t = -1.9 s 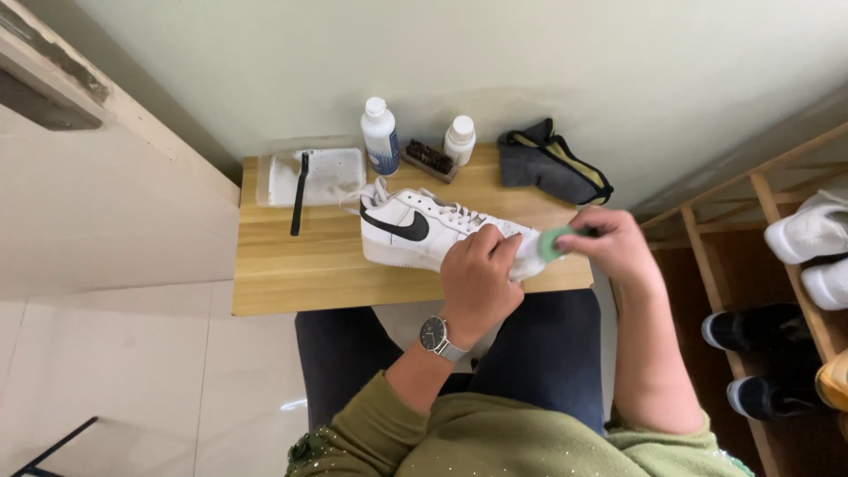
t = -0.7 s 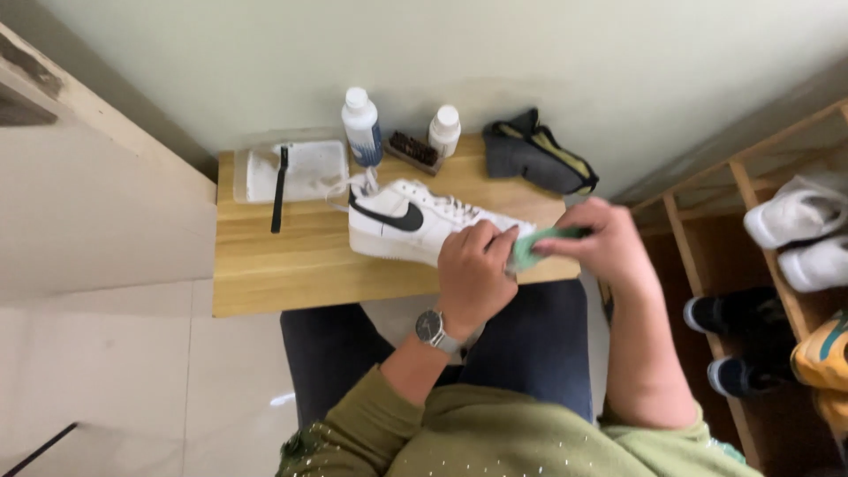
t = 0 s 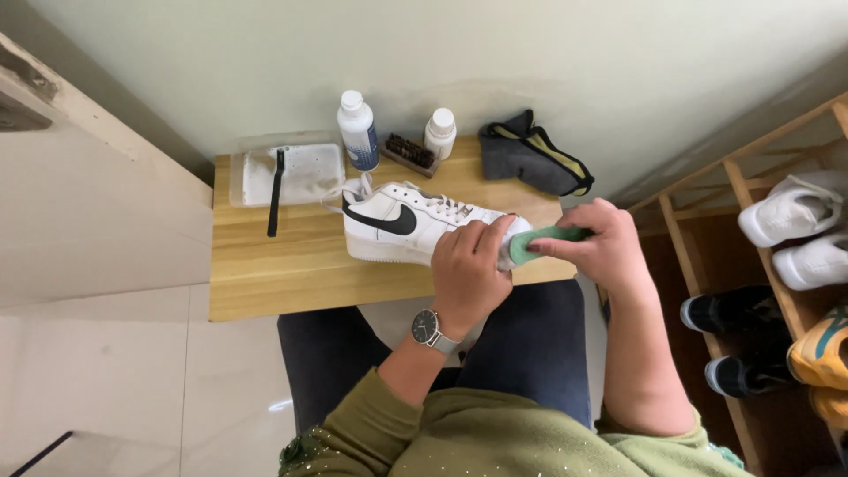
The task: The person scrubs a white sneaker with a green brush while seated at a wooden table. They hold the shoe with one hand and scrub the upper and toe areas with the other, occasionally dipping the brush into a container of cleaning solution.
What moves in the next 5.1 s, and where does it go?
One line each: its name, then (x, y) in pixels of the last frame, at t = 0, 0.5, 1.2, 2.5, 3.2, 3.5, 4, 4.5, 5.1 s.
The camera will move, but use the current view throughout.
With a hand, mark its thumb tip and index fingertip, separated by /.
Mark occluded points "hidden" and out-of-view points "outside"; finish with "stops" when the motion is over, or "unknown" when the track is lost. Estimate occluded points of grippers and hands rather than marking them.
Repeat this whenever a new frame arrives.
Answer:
white sneaker with black swoosh: (425, 227) (430, 226) (430, 222) (436, 217) stops
green scrubbing brush: (539, 241) (536, 239) (555, 223) (559, 222) (555, 221) (566, 216) (565, 220) (560, 226) (548, 234)
left hand: (492, 249)/(511, 215) (490, 247)/(512, 209) (495, 239)/(510, 201) (491, 242)/(506, 196) (499, 245)/(492, 188) (497, 251)/(475, 192) (503, 250)/(478, 206) (497, 250)/(463, 203) (499, 249)/(461, 197)
right hand: (535, 246)/(557, 231) (524, 247)/(550, 233) (543, 224)/(574, 215) (548, 229)/(576, 209) (542, 224)/(565, 207) (556, 221)/(580, 202) (553, 232)/(589, 216) (548, 237)/(587, 224) (533, 241)/(564, 223)

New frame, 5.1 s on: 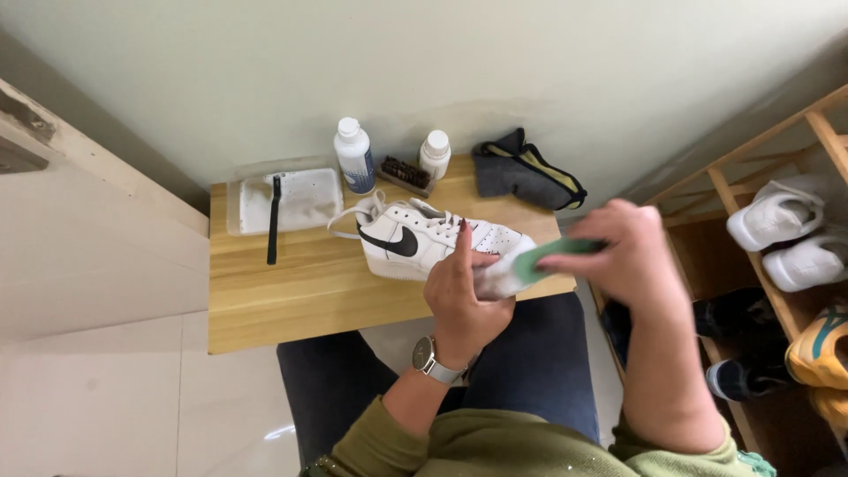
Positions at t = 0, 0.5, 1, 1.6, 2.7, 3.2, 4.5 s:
green scrubbing brush: (549, 256) (546, 259) (556, 249) (557, 255) (573, 248) (569, 249) (508, 288)
left hand: (501, 272)/(464, 224) (503, 269)/(467, 224) (495, 276)/(462, 226) (500, 275)/(468, 226) (503, 275)/(475, 226) (506, 277)/(465, 227) (451, 305)/(459, 291)
right hand: (535, 262)/(564, 243) (527, 270)/(562, 249) (543, 261)/(572, 240) (542, 265)/(567, 245) (559, 257)/(594, 244) (556, 258)/(585, 241) (492, 305)/(517, 277)

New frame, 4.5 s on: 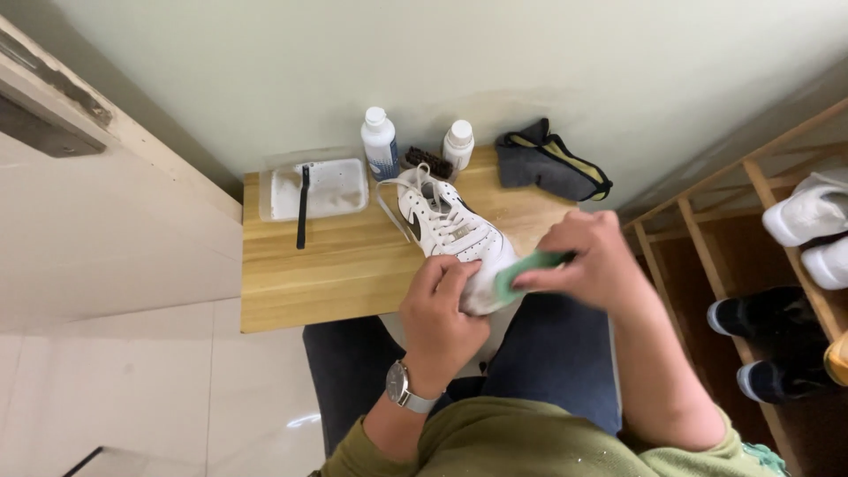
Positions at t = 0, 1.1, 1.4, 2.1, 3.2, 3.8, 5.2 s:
white sneaker with black swoosh: (454, 233) (467, 223) (470, 221) (478, 227) (456, 239) (467, 240) (472, 231)
green scrubbing brush: (527, 270) (535, 271) (537, 269) (551, 248) (537, 239) (490, 281) (494, 282)
left hand: (470, 286)/(478, 271) (493, 269)/(495, 261) (489, 271)/(492, 260) (485, 271)/(477, 261) (441, 298)/(423, 263) (441, 302)/(436, 280) (462, 291)/(459, 272)
right hand: (511, 287)/(537, 260) (518, 282)/(549, 264) (516, 283)/(547, 265) (537, 260)/(560, 242) (527, 245)/(542, 241) (475, 296)/(496, 273) (482, 296)/(510, 270)

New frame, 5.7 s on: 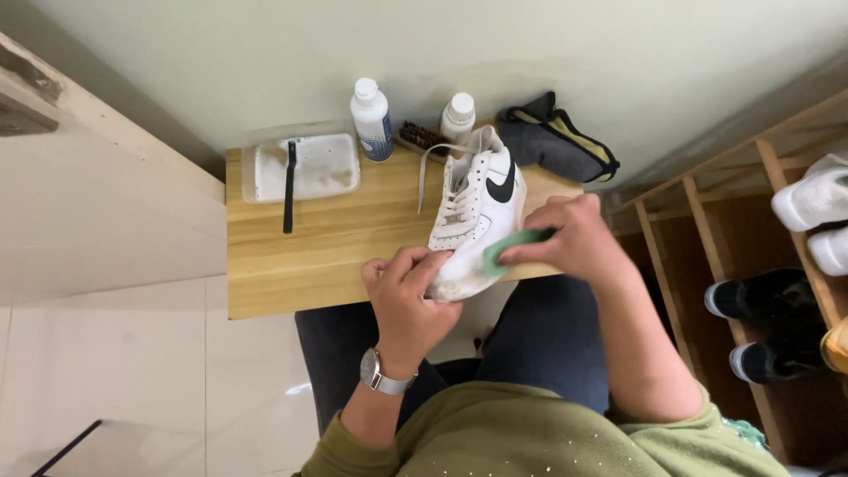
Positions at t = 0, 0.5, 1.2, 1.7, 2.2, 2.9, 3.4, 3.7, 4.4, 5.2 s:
green scrubbing brush: (515, 246) (521, 226) (501, 250) (513, 241) (508, 251) (493, 264) (527, 237) (525, 238) (523, 234) (514, 244)
right hand: (498, 260)/(528, 246) (507, 236)/(531, 223) (483, 266)/(508, 245) (496, 256)/(523, 236) (488, 269)/(518, 242) (479, 275)/(512, 252) (514, 246)/(541, 239) (511, 249)/(536, 235) (508, 250)/(535, 236) (500, 257)/(528, 240)

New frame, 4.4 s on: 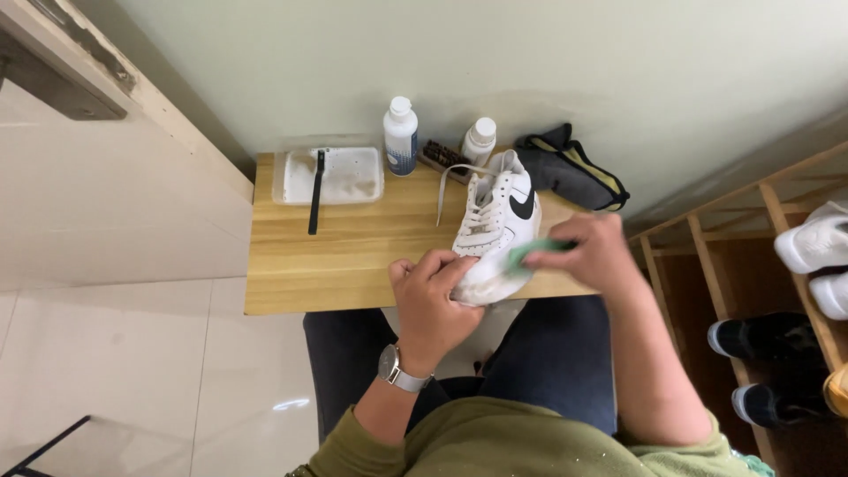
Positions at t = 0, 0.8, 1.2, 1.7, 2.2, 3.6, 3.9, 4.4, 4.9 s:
white sneaker with black swoosh: (497, 228) (498, 226) (499, 225) (492, 230) (487, 233) (460, 246) (456, 245) (452, 241) (459, 241)
green scrubbing brush: (535, 252) (527, 260) (508, 273) (557, 265) (552, 252) (492, 258) (505, 243) (505, 226) (510, 238)
left hand: (476, 292)/(478, 261) (478, 288)/(480, 261) (486, 284)/(484, 258) (497, 284)/(495, 238) (487, 288)/(481, 239) (424, 306)/(411, 284) (417, 308)/(405, 283) (411, 313)/(398, 282) (415, 304)/(411, 279)
right hand: (520, 266)/(547, 254) (513, 271)/(541, 257) (494, 282)/(531, 263) (542, 281)/(564, 267) (545, 260)/(564, 259) (477, 269)/(498, 252) (501, 253)/(515, 235) (498, 235)/(517, 233) (501, 248)/(521, 240)

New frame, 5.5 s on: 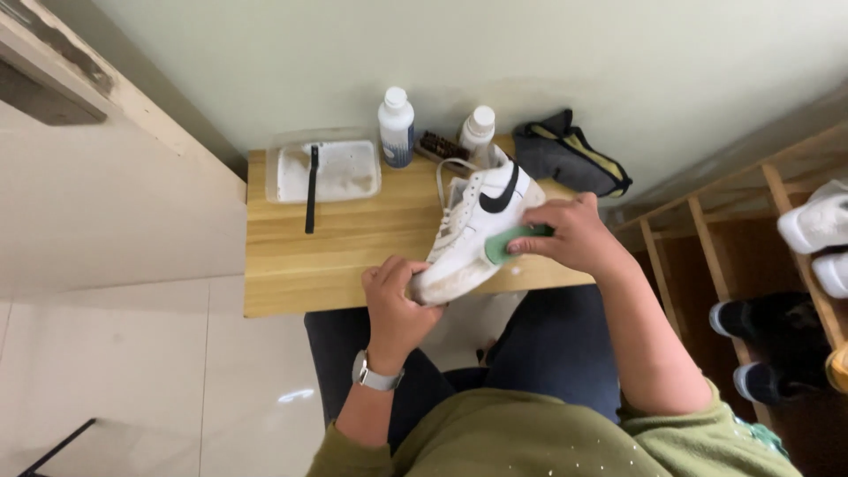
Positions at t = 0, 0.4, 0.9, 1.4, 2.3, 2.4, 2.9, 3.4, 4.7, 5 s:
white sneaker with black swoosh: (476, 228) (471, 225) (480, 228) (479, 226) (470, 221) (471, 221) (477, 217) (479, 216) stops
green scrubbing brush: (514, 238) (502, 231) (512, 254) (524, 235) (489, 253) (513, 222) (510, 234) (506, 246) (483, 261) (495, 249)
left hand: (433, 298)/(430, 271) (450, 298)/(429, 269) (440, 295)/(434, 272) (437, 289)/(433, 265) (441, 284)/(434, 257) (441, 285)/(433, 259) (448, 276)/(446, 257) (453, 274)/(453, 254) (459, 273)/(456, 255) (464, 275)/(453, 257)
right hand: (509, 249)/(524, 232) (511, 228)/(495, 216) (504, 248)/(500, 234) (504, 237)/(524, 217) (481, 247)/(497, 231) (502, 223)/(513, 207) (492, 245)/(509, 226) (485, 258)/(504, 233) (466, 278)/(500, 238) (472, 270)/(509, 232)

